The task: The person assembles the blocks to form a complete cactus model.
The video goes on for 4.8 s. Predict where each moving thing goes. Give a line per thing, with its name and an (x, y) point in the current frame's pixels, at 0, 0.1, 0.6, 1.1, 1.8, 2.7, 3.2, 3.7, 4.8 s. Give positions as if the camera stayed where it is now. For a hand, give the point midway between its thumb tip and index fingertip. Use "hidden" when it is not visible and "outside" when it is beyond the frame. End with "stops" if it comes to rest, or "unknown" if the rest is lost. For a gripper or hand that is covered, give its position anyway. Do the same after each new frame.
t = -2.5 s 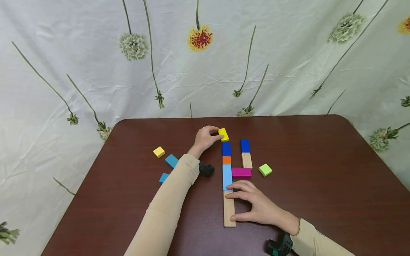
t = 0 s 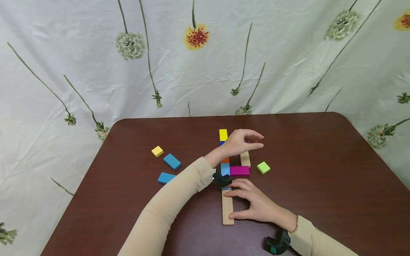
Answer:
lime green square block: (263, 167) (263, 167) (263, 167) (263, 167) (264, 167) (265, 166) (256, 141) (232, 119) (220, 123)
left hand: (254, 142) (254, 144) (255, 152) (257, 161) (256, 164) (256, 162) (245, 138) (222, 118) (210, 122)

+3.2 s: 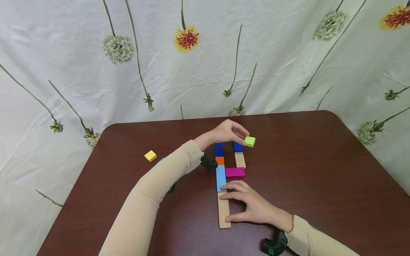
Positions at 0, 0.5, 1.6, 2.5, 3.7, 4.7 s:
lime green square block: (250, 142) (225, 120) (214, 125) (216, 127) stops
left hand: (239, 139) (215, 119) (204, 124) (205, 125) (204, 123) (176, 122)

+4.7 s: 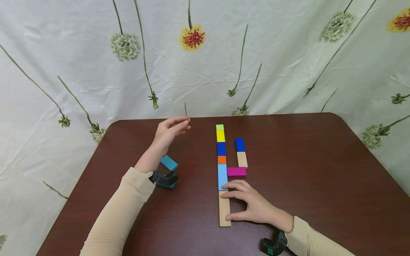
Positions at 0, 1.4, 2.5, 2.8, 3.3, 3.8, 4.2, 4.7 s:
teal rectangular block: (169, 163) (169, 163) (172, 164) (178, 159) (192, 149) (201, 147) (204, 147) (206, 149)
left hand: (180, 120) (155, 154) (160, 161) (165, 157) (179, 147) (188, 144) (192, 145) (194, 147)

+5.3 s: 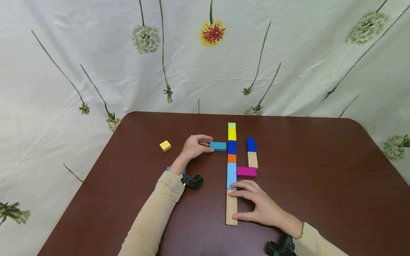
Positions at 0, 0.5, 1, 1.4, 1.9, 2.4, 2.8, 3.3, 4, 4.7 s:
teal rectangular block: (169, 169) (169, 169) (169, 169) (169, 169) (169, 169) (169, 169) (169, 169) (169, 169) (180, 169) (184, 169)
left hand: (205, 144) (205, 144) (206, 144) (207, 143) (205, 140) (190, 137) (174, 145) (163, 161) (168, 168) (174, 166)

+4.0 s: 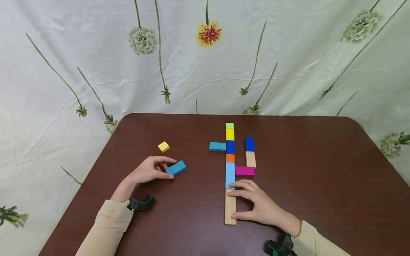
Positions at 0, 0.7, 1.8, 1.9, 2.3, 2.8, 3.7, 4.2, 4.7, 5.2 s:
teal rectangular block: (176, 169) (181, 168) (202, 137) (203, 136) (206, 133) (208, 132) (209, 134) (210, 134) stops
left hand: (166, 169) (173, 167) (193, 136) (194, 135) (197, 132) (200, 131) (199, 130) (201, 132) stops

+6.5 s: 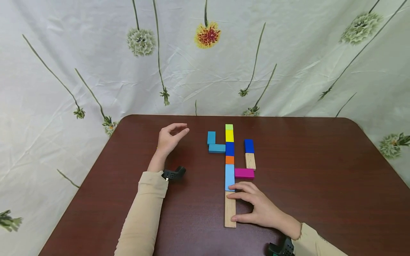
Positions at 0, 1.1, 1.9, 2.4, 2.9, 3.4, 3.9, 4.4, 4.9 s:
pale yellow square block: (163, 149) (163, 149) (163, 148) (167, 144) (180, 131) (191, 125) (201, 123) (208, 124) (211, 126)
left hand: (179, 127) (152, 141) (156, 147) (160, 142) (172, 130) (183, 124) (193, 122) (200, 122) (203, 123)

